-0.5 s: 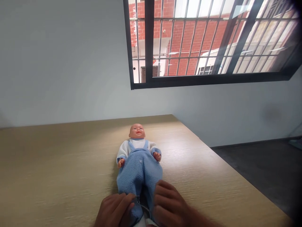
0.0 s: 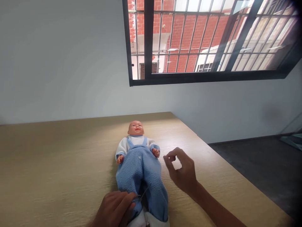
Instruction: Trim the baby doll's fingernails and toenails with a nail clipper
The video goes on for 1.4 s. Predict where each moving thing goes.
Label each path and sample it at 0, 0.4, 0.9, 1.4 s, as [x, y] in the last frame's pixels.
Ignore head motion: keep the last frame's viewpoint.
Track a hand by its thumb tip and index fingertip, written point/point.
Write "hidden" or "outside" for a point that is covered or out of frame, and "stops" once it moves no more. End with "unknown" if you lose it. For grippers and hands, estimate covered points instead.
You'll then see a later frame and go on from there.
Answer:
left hand: [133, 204]/[136, 197] [128, 197]/[132, 190] [132, 202]/[136, 198] [135, 209]/[138, 202]
right hand: [166, 155]/[168, 161] [144, 210]/[158, 217] [147, 210]/[153, 199] [161, 164]/[163, 170]

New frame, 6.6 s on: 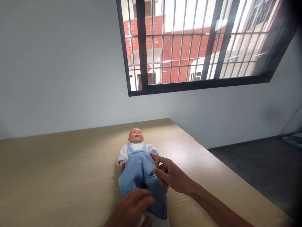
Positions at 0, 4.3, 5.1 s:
metal nail clipper: [153, 173] [142, 142] [141, 141]

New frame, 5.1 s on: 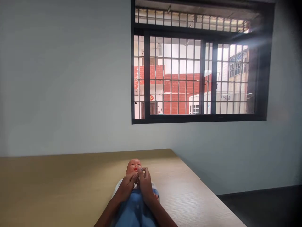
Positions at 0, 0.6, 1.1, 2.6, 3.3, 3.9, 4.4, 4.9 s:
metal nail clipper: [138, 176] [130, 178] [131, 184] [118, 194] [119, 190] [123, 183] [120, 182] [118, 189]
baby doll in blue overalls: [136, 201] [134, 211] [133, 207] [124, 216] [123, 215] [123, 212] [122, 214] [121, 215]
left hand: [138, 172]/[141, 180] [115, 217]/[121, 208] [121, 190]/[122, 194] [120, 191]/[120, 193] [119, 190]/[120, 192] [116, 187]/[117, 185] stops
right hand: [138, 166]/[136, 170] [125, 178]/[128, 180] [129, 171]/[128, 177] [119, 196]/[114, 193] [119, 194]/[117, 188] [121, 190]/[123, 178] [119, 189]/[121, 178] [118, 191]/[115, 185]

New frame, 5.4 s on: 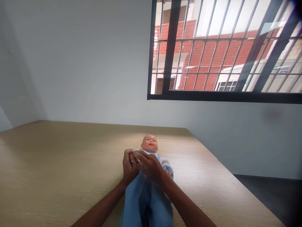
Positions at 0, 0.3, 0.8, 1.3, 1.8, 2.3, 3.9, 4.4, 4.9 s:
metal nail clipper: [136, 160] [144, 149] [139, 158] [137, 159] [139, 162] [137, 164] hidden hidden [148, 146]
right hand: [138, 158]/[133, 158] [141, 152]/[144, 146] [139, 162]/[137, 156] [138, 163]/[134, 165] [138, 163]/[137, 160] [137, 164]/[137, 166] unknown

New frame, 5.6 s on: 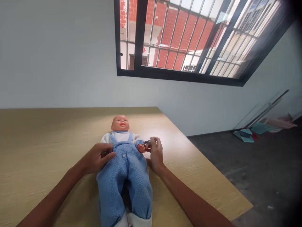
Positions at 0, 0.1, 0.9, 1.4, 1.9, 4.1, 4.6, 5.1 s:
metal nail clipper: [148, 143] [148, 142] [151, 139] [141, 146] [143, 148] [152, 143] [151, 144] [157, 135]
left hand: [115, 150]/[105, 155] [120, 141]/[112, 147] [141, 146]/[142, 151] stops
right hand: [151, 135]/[150, 139] [153, 136]/[151, 140] [150, 139]/[151, 139] [136, 151]/[138, 146] [138, 150]/[139, 153] [153, 140]/[152, 143] [151, 143]/[153, 144] [155, 131]/[158, 131]

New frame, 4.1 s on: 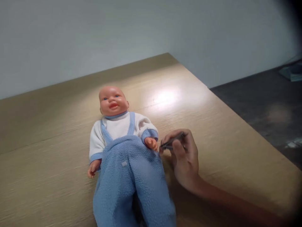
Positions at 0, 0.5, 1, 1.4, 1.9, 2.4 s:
metal nail clipper: [172, 141] [174, 160] [186, 129] [173, 134] [169, 146] [161, 154]
baby doll in blue overalls: [126, 164] [126, 164] [126, 164] [128, 157] [128, 161] [128, 160]
right hand: [176, 137]/[172, 138] [175, 169]/[177, 153] [182, 128]/[185, 116] [175, 138]/[171, 121] [157, 155]/[164, 143] [151, 164]/[153, 151]

